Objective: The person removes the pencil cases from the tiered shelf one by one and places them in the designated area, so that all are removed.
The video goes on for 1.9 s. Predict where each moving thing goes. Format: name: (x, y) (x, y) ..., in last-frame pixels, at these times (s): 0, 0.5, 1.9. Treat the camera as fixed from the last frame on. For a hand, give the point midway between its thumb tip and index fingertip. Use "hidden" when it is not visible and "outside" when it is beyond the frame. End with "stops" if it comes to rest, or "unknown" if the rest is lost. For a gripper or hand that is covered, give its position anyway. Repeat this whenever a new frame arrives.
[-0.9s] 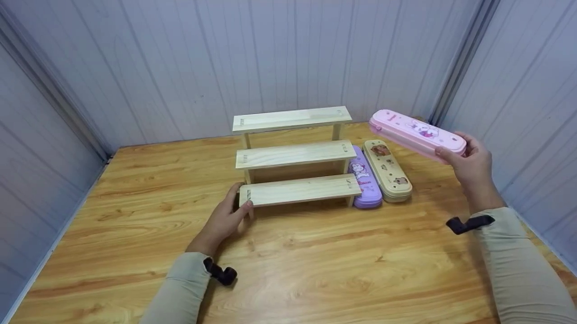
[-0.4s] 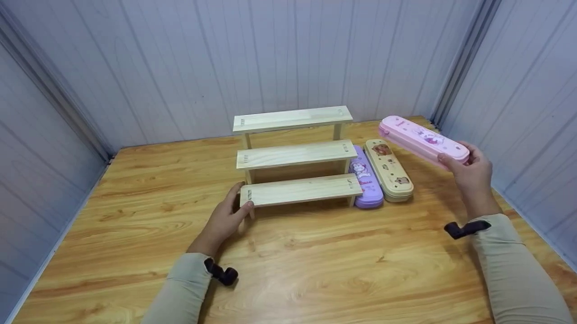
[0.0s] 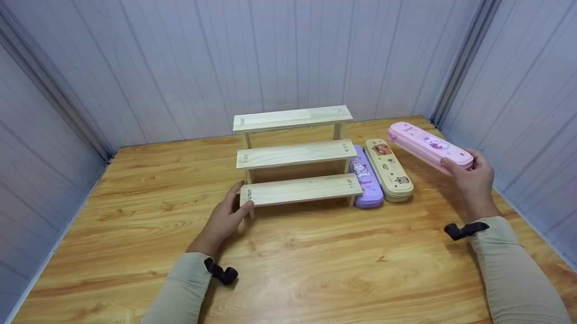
pink pencil case: (430, 148) (431, 152) (415, 162)
right hand: (449, 150) (449, 156) (426, 172)

